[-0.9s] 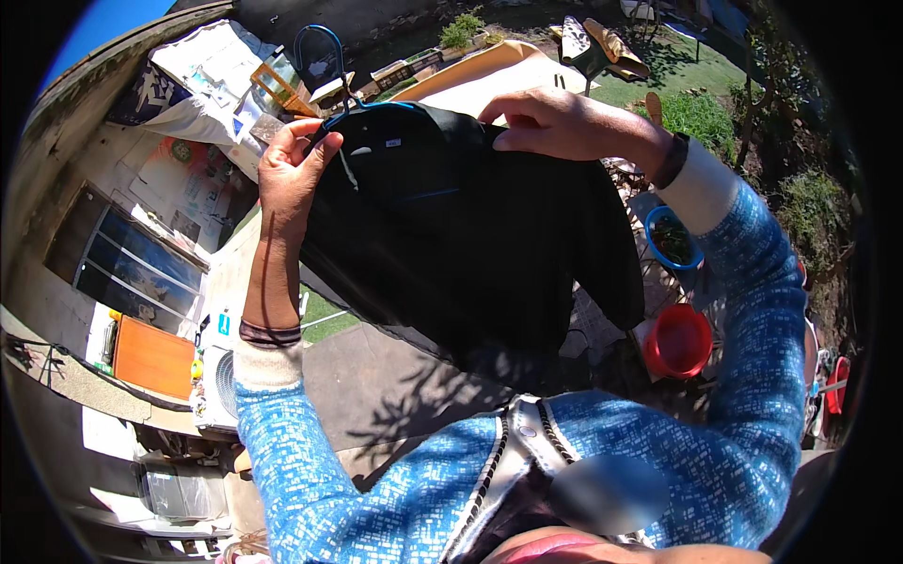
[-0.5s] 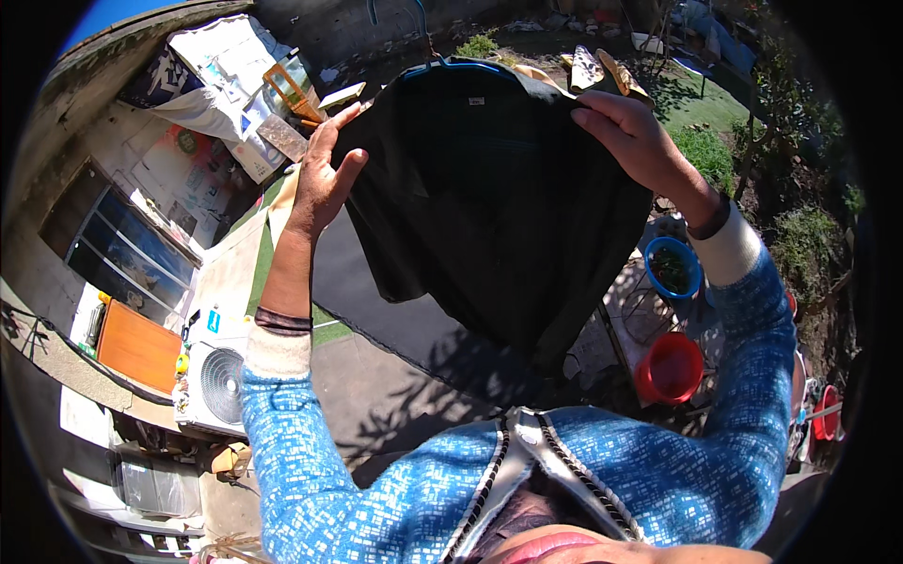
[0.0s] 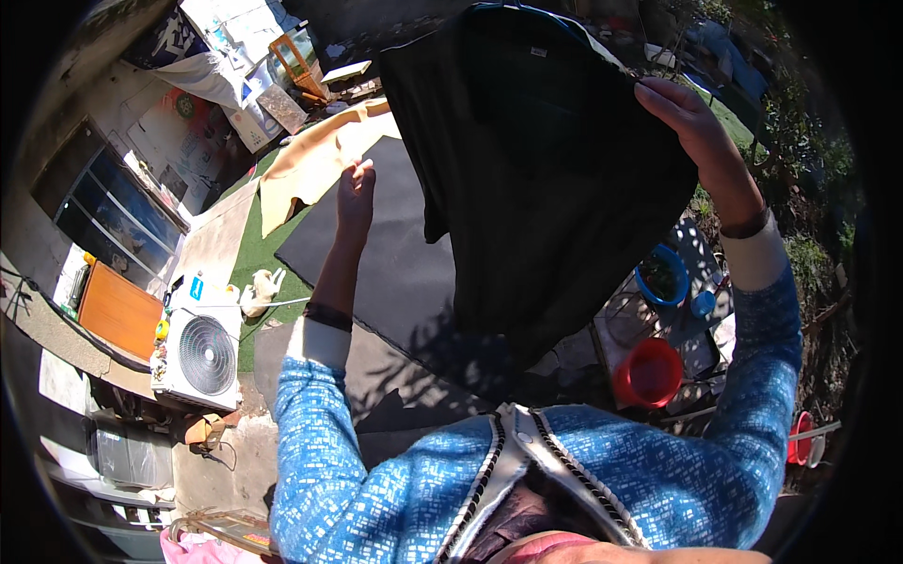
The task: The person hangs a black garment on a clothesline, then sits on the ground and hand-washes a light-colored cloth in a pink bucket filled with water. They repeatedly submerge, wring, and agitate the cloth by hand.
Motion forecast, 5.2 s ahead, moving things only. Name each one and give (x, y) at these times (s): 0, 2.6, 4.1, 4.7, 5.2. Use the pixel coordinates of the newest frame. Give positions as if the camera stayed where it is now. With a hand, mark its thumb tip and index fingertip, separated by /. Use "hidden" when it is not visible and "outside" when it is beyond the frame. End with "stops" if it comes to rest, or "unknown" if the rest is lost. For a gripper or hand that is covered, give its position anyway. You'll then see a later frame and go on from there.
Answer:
black garment: (536, 176) (528, 198) (474, 330) (540, 314) (547, 315)
blue clothes hanger: (515, 8) hidden (481, 268) (558, 257) (545, 284)
left hand: (373, 168)/(359, 158) (516, 308)/(455, 303) (392, 325)/(400, 313) (493, 303)/(499, 290) (520, 255)/(522, 264)

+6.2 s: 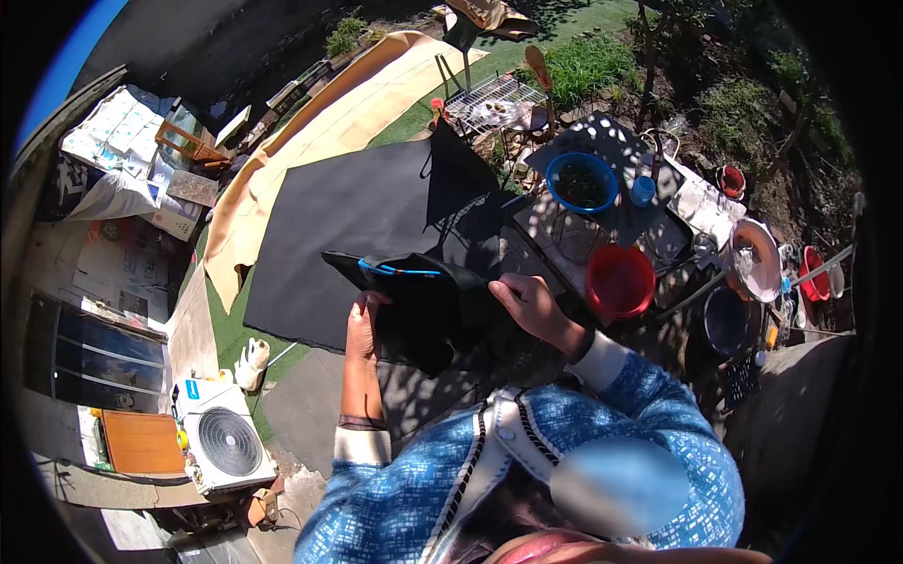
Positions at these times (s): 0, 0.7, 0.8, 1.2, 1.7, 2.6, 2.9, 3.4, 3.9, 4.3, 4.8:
black garment: (420, 307) (470, 281) (474, 278) (475, 249) (467, 223) (363, 150) (336, 138) (305, 107) (272, 82) (261, 70) (262, 56)
blue clothes hanger: (395, 269) (423, 216) (442, 187) (466, 132) (464, 103) (349, 82) (321, 78) (280, 66) (241, 52) (231, 41) (231, 32)
left hand: (372, 294)/(384, 294) (470, 312)/(456, 295) (449, 327)/(433, 310) (388, 382)/(368, 370) (379, 356)/(373, 344) (291, 217)/(288, 212) (268, 194)/(267, 191) (254, 153)/(254, 151) (246, 134)/(245, 132) (245, 116)/(245, 113) (244, 94)/(244, 93)
right hand: (494, 286)/(507, 300) (505, 257)/(515, 270) (518, 242)/(525, 255) (534, 194)/(534, 209) (511, 162)/(506, 169) (377, 105)/(379, 111) (341, 96)/(342, 95) (296, 75)/(297, 74) (254, 54)/(256, 54) (239, 41)/(244, 40) (236, 31)/(241, 29)

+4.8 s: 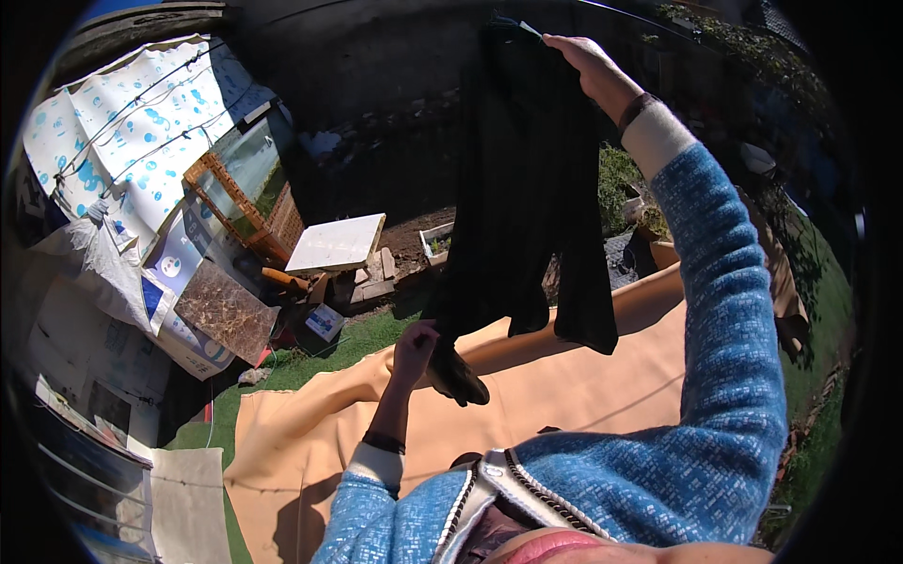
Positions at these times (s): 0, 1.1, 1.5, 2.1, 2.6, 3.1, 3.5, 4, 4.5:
black garment: (525, 190) (481, 120) (502, 145) (488, 140) hidden hidden hidden hidden hidden
blue clothes hanger: (505, 21) (453, 20) hidden hidden hidden hidden hidden hidden hidden
left hand: (432, 338)/(434, 336) (432, 206)/(433, 202) (466, 250)/(469, 239) (473, 335)/(476, 333) (539, 424)/(545, 420) (597, 495)/(597, 489) outside outside unknown
right hand: (540, 35)/(546, 41) (472, 26)/(478, 29) (494, 55)/(498, 37) (590, 535)/(597, 540) outside outside outside outside unknown

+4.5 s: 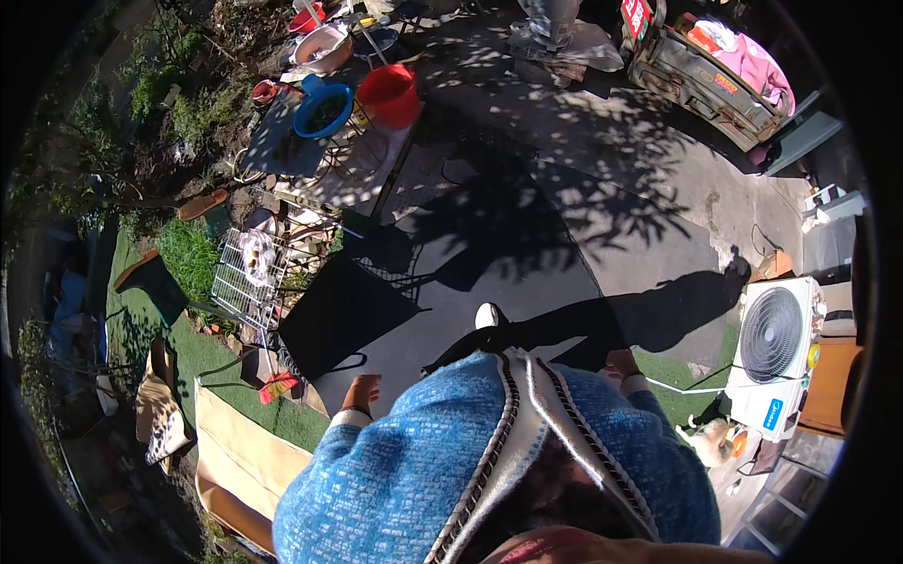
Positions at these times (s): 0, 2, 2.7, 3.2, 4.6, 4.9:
left hand: (382, 373)/(381, 371) (427, 32)/(425, 37) (390, 15)/(392, 17) (378, 15)/(378, 15) (354, 23)/(355, 26) (348, 46)/(349, 49)
right hand: (609, 353)/(607, 356) outside outside outside (351, 15)/(352, 17) (383, 15)/(385, 18)

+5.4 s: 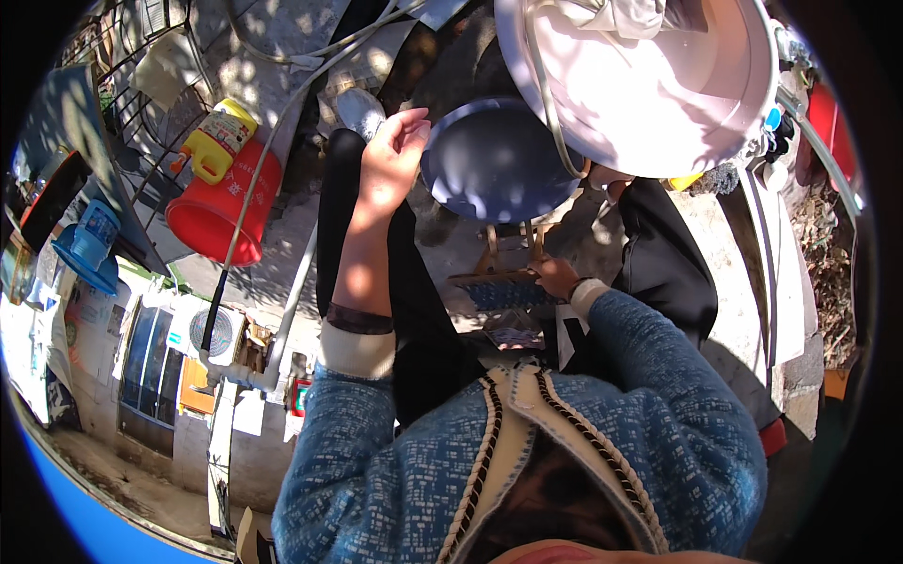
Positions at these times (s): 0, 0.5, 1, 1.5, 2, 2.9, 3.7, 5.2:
dark blue basin: (499, 161) (499, 161) (500, 172) (507, 194) (505, 183) (518, 184) stops
beige hose: (552, 120) (552, 120) (552, 120) (552, 120) (552, 120) (560, 110) (552, 90) (527, 132)
left hand: (424, 129)/(424, 114) (392, 127)/(385, 102) (472, 146)/(457, 111) (515, 223)/(513, 195) (546, 241)/(553, 217) (445, 155)/(436, 124) (462, 147)/(451, 116) (513, 84)/(511, 83)
right hand: (536, 280)/(530, 266) (559, 279)/(536, 248) (592, 212)/(583, 191) (574, 245)/(567, 224) (554, 249)/(554, 234) (594, 140)/(603, 125) (642, 125)/(625, 107) (561, 193)/(565, 183)

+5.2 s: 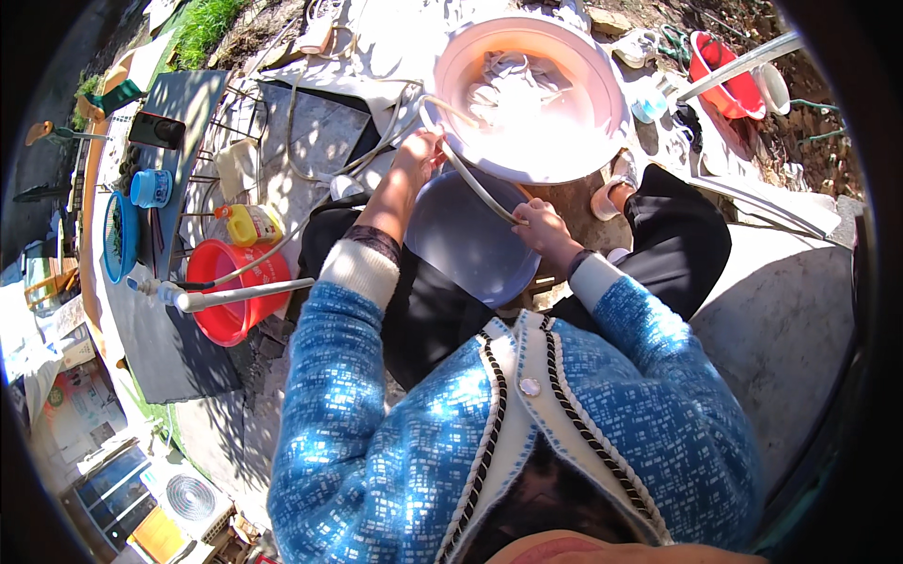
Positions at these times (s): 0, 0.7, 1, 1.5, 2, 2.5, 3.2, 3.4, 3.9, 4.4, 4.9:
beige hose: (476, 188) (474, 192) (470, 178) (495, 180) (490, 202) stops
light-colored cloth: (516, 85) (516, 85) (516, 85) (516, 85) (516, 85) (515, 82) (517, 88) (534, 76) outside outside (561, 7)
left hand: (440, 125)/(441, 129) (427, 173)/(411, 165) (436, 161)/(421, 155) (443, 142)/(436, 140) (457, 91)/(458, 86) (475, 109)/(477, 116) (511, 119)/(490, 91) (522, 115)/(495, 70) (548, 72)/(511, 1) (529, 78)/(512, 67) (515, 3)/(528, 4)
right hand: (520, 227)/(520, 218) (525, 210)/(539, 203) (532, 203)/(545, 204) (544, 207)/(552, 215) outside (547, 65)/(545, 60) (545, 91)/(549, 88) (566, 71)/(558, 62) outside unknown

